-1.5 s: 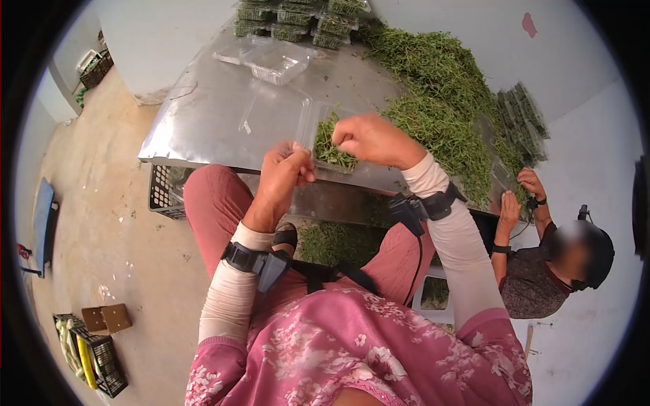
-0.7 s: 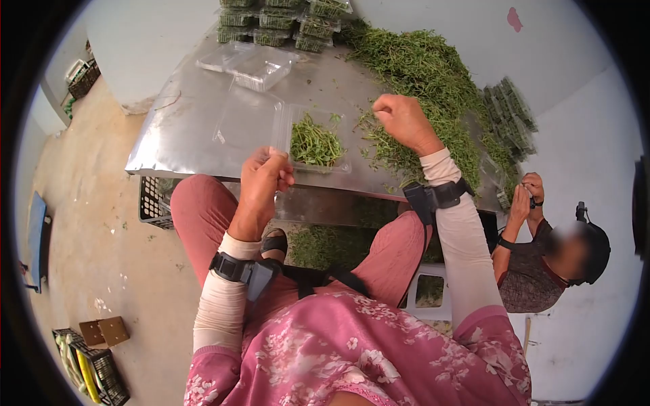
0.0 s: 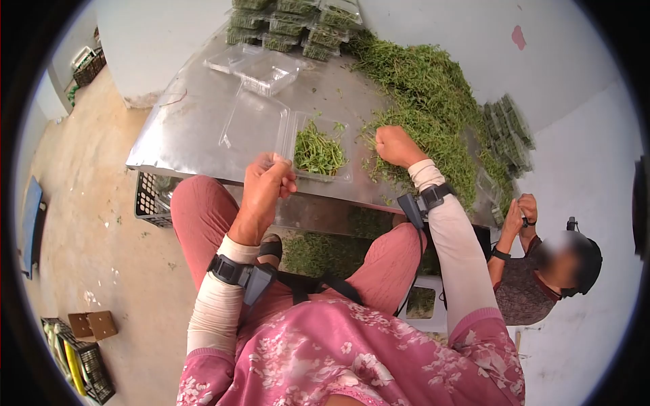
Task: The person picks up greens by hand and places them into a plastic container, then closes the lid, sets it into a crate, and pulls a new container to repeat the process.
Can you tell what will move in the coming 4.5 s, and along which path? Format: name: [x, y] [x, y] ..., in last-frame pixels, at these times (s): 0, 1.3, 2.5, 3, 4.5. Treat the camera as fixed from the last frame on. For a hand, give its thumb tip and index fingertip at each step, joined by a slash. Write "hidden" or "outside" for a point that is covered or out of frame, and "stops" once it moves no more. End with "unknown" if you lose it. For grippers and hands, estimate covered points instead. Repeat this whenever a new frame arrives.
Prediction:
pinch of green sprigs: [375, 145] [368, 126] [302, 154] [304, 155] hidden
left hand: [286, 160]/[287, 164] [288, 159]/[289, 166] [288, 163]/[288, 168] [288, 160]/[288, 165] [303, 128]/[303, 132]
right hand: [382, 143]/[382, 142] [365, 119]/[367, 123] [314, 165]/[314, 162] [310, 165]/[313, 163] [382, 141]/[379, 141]

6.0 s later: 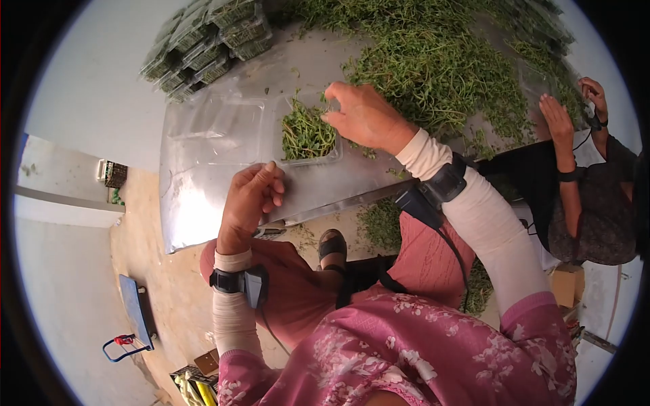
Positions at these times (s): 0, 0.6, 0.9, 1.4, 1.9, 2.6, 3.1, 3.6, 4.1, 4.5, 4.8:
small bunch of green sprigs: hidden hidden hidden [454, 120] [450, 120] [364, 67] [282, 96] [291, 130] [297, 130] [290, 134] hidden
left hand: [272, 163]/[281, 177] [357, 135]/[356, 143] [442, 132]/[436, 119] [444, 130]/[459, 100] [444, 123]/[455, 112] [357, 69]/[359, 66] [277, 106]/[276, 103] [279, 154]/[285, 115] [295, 152]/[294, 147] [270, 127]/[270, 123] [291, 135]/[298, 131]
right hand: [328, 116]/[334, 97] [325, 126]/[328, 97] [312, 132]/[309, 118] [342, 173]/[338, 156] [350, 186]/[348, 170] [309, 146]/[320, 116] [317, 135]/[328, 119] [324, 127]/[324, 102] [322, 133]/[327, 108] stops

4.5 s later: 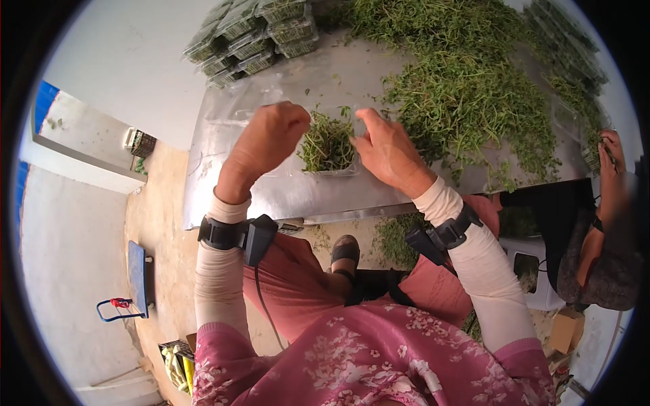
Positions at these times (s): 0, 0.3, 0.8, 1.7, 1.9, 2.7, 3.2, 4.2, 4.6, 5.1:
tuft of leafy greens: hidden hidden hidden hidden hidden hidden [424, 93] [403, 75] [393, 123] [399, 91]
left hand: [306, 128]/[307, 124] [326, 139]/[333, 136] [331, 146]/[338, 145] [331, 145]/[340, 141] [333, 145]/[342, 142] [329, 146]/[335, 142] [320, 143]/[329, 131] [291, 138]/[287, 139] [289, 141]/[277, 137] [290, 139]/[281, 132]
right hand: [355, 142]/[362, 119] [356, 141]/[362, 119] [359, 140]/[361, 117] [432, 134]/[434, 128] [443, 97]/[445, 94] [400, 78]/[406, 81] [424, 98]/[430, 92] [414, 80]/[409, 64] [401, 126]/[397, 111] [400, 92]/[403, 81]

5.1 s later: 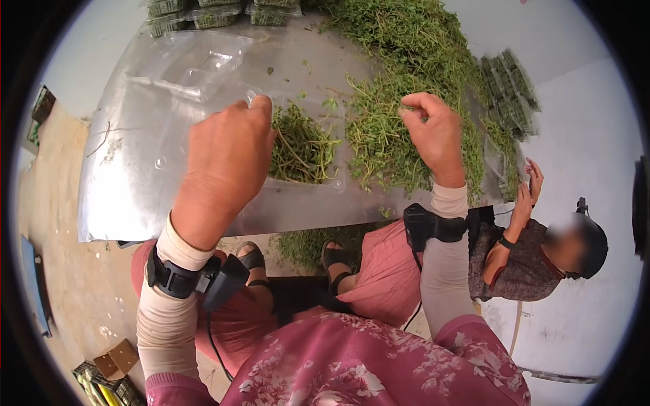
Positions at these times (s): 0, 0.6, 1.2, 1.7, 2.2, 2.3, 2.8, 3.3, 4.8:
tuft of leafy greens: [396, 112] [401, 90] [387, 113] [396, 98] [383, 106] [383, 106] hidden hidden hidden
leafy green sprig: hidden hidden hidden hidden hidden hidden hidden [386, 114] [342, 122]
left hand: [264, 132]/[253, 120] [259, 130]/[246, 116] [263, 131]/[250, 113] [253, 132]/[245, 112] [256, 123]/[245, 117] [256, 123]/[245, 117] [258, 123]/[243, 115] [256, 124]/[243, 117] [314, 183]/[304, 169]
right hand: [399, 114]/[403, 104] [416, 98]/[421, 87] [391, 109]/[396, 104] [413, 95]/[413, 89] [396, 101]/[396, 103] [394, 101]/[395, 104] [375, 126]/[384, 121] [389, 114]/[400, 121] [357, 126]/[355, 115]

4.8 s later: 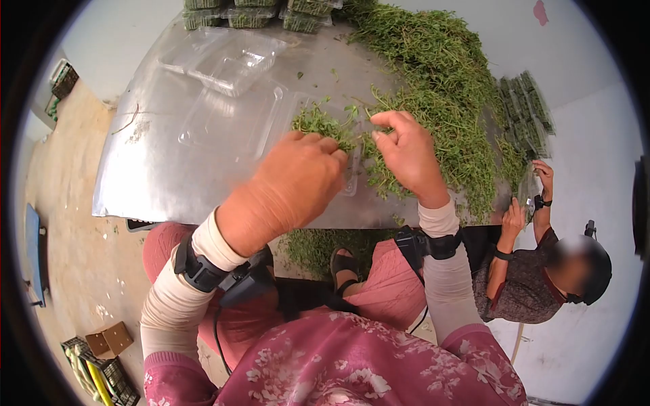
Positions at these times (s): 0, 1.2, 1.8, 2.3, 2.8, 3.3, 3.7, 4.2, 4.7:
leafy green sprig: [366, 130] [363, 110] [344, 147] hidden hidden hidden hidden hidden hidden
thin pale green sprig: hidden hidden hidden [360, 133] [358, 116] [355, 122] stops
left hand: [335, 184]/[327, 170] [324, 206]/[319, 188] [318, 171]/[324, 165] [325, 179]/[326, 160] [337, 210]/[329, 176] [309, 189]/[311, 151] [343, 210]/[340, 161] [335, 201]/[338, 161] [335, 200]/[344, 154]
right hand: [379, 135]/[378, 124] [393, 96]/[393, 86] [352, 168]/[346, 166] [378, 128]/[379, 119] [378, 119]/[379, 119] [364, 138]/[366, 128] [402, 107]/[403, 106] [383, 125]/[385, 115] [407, 103]/[407, 99]

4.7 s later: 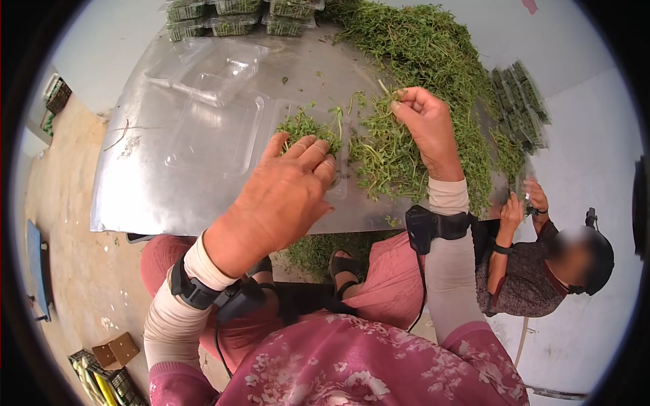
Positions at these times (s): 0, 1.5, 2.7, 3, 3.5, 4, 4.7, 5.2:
thin brownish stem: hidden [331, 168] [349, 120] [366, 98] [337, 129] hidden hidden hidden
left hand: [322, 205]/[330, 159] [267, 154]/[275, 130] [276, 146]/[278, 144] [284, 161]/[289, 155] [255, 136]/[261, 128] [294, 183]/[296, 185] [313, 183]/[329, 163] [313, 175]/[326, 168]
right hand: [393, 102]/[393, 98] [341, 163]/[337, 151] [379, 120]/[365, 117] [390, 108]/[375, 102] [345, 135]/[344, 129] [320, 150]/[322, 149] [391, 119]/[391, 116] [354, 133]/[354, 135]

